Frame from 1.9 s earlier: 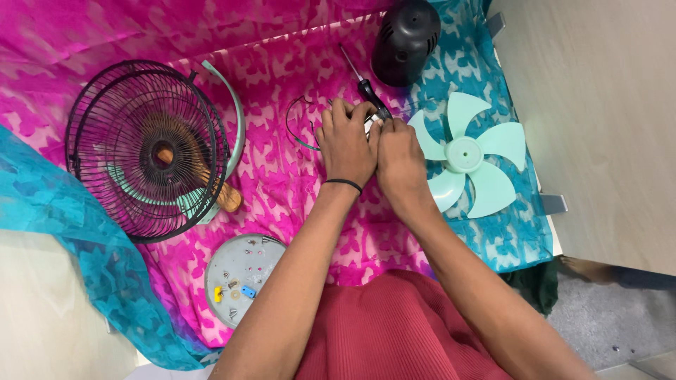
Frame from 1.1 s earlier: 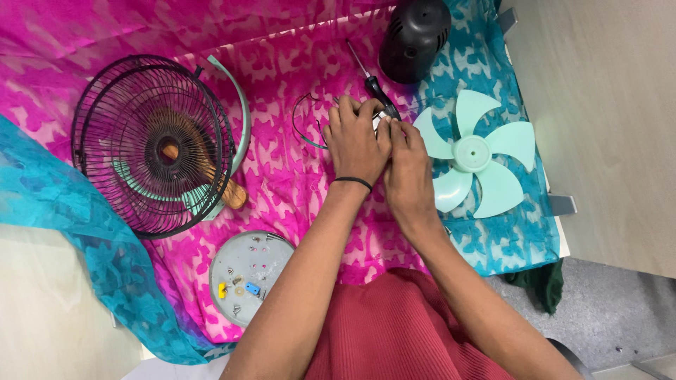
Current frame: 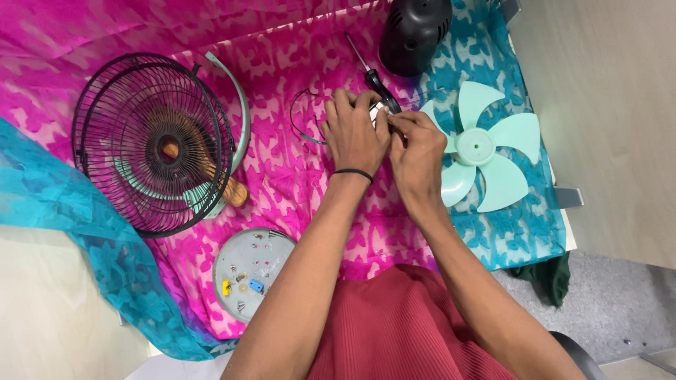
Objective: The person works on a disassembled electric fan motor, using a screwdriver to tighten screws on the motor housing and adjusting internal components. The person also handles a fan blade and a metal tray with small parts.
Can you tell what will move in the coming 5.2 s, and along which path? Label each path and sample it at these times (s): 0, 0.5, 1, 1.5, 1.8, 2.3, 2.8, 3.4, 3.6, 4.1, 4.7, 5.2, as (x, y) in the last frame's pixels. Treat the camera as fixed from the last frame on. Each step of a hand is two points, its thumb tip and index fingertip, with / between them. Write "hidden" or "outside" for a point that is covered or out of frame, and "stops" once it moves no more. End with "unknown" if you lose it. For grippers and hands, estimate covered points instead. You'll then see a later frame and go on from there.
left hand: (384, 109)/(376, 102) (385, 113)/(377, 103) (386, 113)/(378, 103) (388, 114)/(379, 102) (389, 115)/(381, 104) (390, 113)/(381, 103) (394, 115)/(385, 104) (398, 113)/(389, 103) stops
right hand: (398, 129)/(391, 113) (398, 133)/(400, 111) (404, 126)/(397, 108) (395, 116)/(400, 115) (399, 116)/(401, 119) (398, 115)/(401, 112) (405, 115)/(404, 121) (406, 121)/(404, 113) (410, 122)/(407, 112) (410, 115)/(415, 116) stops

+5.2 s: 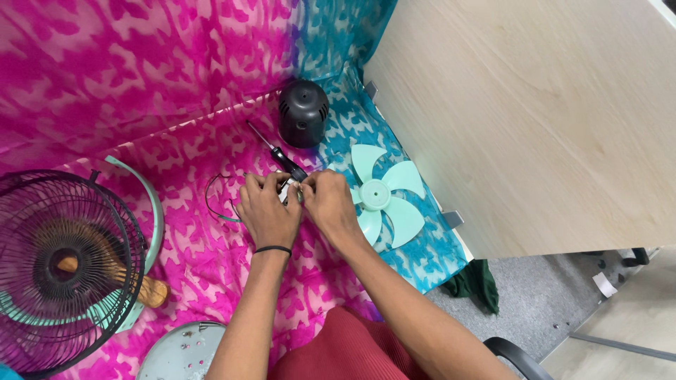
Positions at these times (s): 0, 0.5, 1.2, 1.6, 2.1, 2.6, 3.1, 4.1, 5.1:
right hand: (302, 184)/(305, 184) (303, 186)/(311, 190) (303, 187)/(306, 187) (304, 183)/(307, 179) (306, 186)/(306, 184) (308, 198)/(302, 183) (309, 196)/(304, 180) (307, 193)/(306, 192) (311, 202)/(296, 180)

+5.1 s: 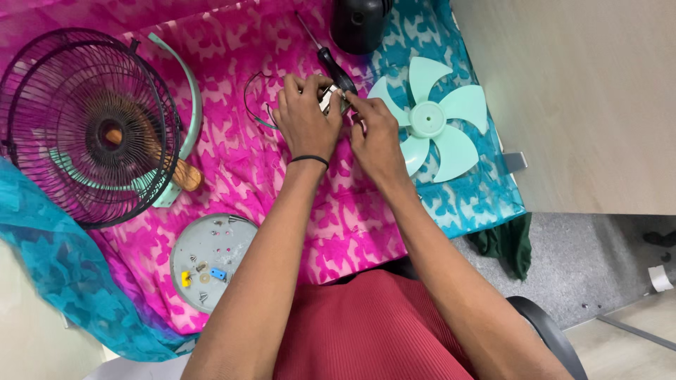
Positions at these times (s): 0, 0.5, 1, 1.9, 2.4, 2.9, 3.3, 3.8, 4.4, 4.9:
metal fan motor with wires: (328, 100) (330, 102) (336, 98) (342, 99) (345, 100) (345, 108) (341, 110) (315, 106) (295, 111) (295, 119)
black-handled screwdriver: (324, 55) (324, 55) (324, 55) (324, 55) (324, 55) (324, 55) (324, 55) (324, 55) (300, 62) (348, 48)
left hand: (338, 93)/(327, 85) (340, 95)/(329, 86) (347, 93)/(338, 81) (354, 96)/(346, 83) (356, 98)/(348, 85) (353, 103)/(349, 89) (347, 120)/(354, 103) (300, 132)/(298, 102) (332, 137)/(266, 98) (316, 144)/(281, 89)
right hand: (359, 121)/(350, 91) (353, 100)/(351, 95) (357, 96)/(364, 97) (360, 105)/(363, 97) (359, 106)/(362, 108) (363, 112)/(363, 110) (364, 133)/(356, 126) (381, 68)/(376, 60) (311, 88)/(312, 64) (367, 70)/(372, 60)

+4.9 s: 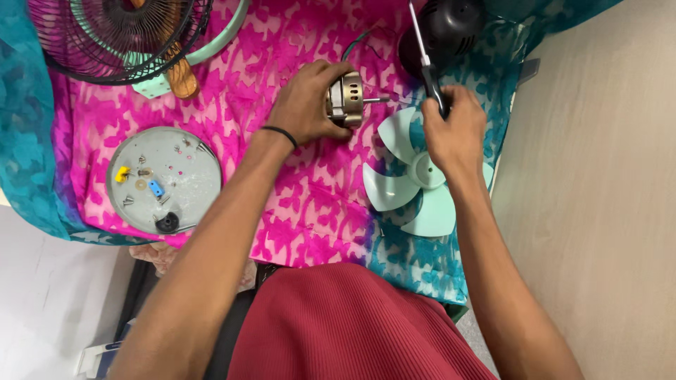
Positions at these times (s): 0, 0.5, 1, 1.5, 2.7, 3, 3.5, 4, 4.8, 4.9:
black-handled screwdriver: (429, 72) (400, 158) (392, 165) (394, 163) (413, 149) (412, 145) (415, 132) (416, 142) (423, 142) (426, 137)
left hand: (347, 134)/(349, 68) (329, 135)/(300, 105) (335, 126)/(318, 112) (332, 126)/(319, 115) (332, 129)/(324, 115) (331, 129)/(323, 116) (332, 128)/(322, 114) (332, 129)/(325, 113) (336, 127)/(330, 112) (336, 125)/(328, 109)
right hand: (432, 101)/(441, 95) (411, 180)/(412, 169) (405, 186)/(402, 176) (406, 186)/(404, 174) (412, 172)/(426, 151) (425, 157)/(447, 138) (455, 123)/(456, 130) (459, 147)/(451, 149) (467, 158)/(474, 139) (463, 156)/(468, 139)

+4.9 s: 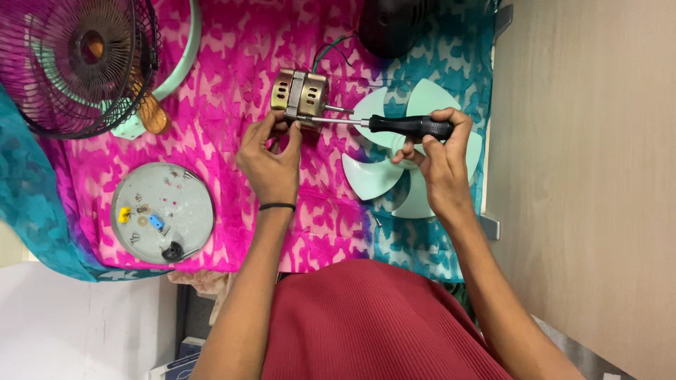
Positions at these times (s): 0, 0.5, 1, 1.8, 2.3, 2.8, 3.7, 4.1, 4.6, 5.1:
metal fan motor with wires: (299, 96) (312, 95) (319, 92) (327, 90) (326, 92) (325, 93) (324, 90) (321, 85) stops
black-handled screwdriver: (378, 123) (389, 134) (403, 128) (405, 117) (408, 112) (411, 119) (397, 115) (395, 117) (394, 122) (388, 126)
left hand: (295, 123)/(284, 109) (305, 123)/(294, 105) (316, 120)/(304, 104) (318, 116)/(307, 96) (319, 117)/(310, 101) (319, 120)/(309, 105) (313, 114)/(307, 100) stops
right hand: (429, 134)/(434, 113) (446, 149)/(447, 122) (463, 126)/(463, 109) (474, 116)/(459, 99) (483, 95)/(479, 65) (488, 98)/(467, 86) (473, 95)/(457, 83) (473, 112)/(457, 82) (468, 124)/(451, 99) (440, 135)/(429, 125)

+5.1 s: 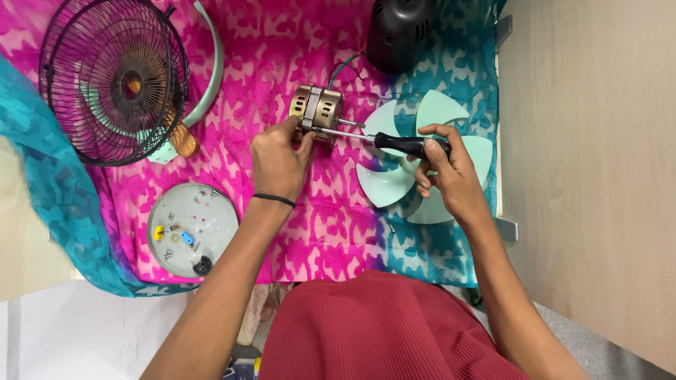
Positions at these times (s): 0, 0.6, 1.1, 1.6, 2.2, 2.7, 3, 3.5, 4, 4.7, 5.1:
left hand: (309, 135)/(302, 121) (310, 138)/(304, 121) (312, 137)/(304, 120) (310, 136)/(300, 121) (290, 130)/(290, 128) (293, 136)/(291, 131) (287, 124)/(291, 128) (295, 129)/(292, 119) (297, 130)/(290, 115) (287, 118)/(292, 119) (291, 124)/(291, 116)
right hand: (431, 143)/(421, 136) (423, 134)/(422, 139) (425, 142)/(430, 137) (436, 134)/(425, 140) (428, 147)/(425, 142) (420, 150)/(412, 147) (419, 151)/(410, 147) (424, 150)/(414, 147) (422, 151)/(413, 148) (422, 149)/(406, 158) (430, 146)/(417, 155)

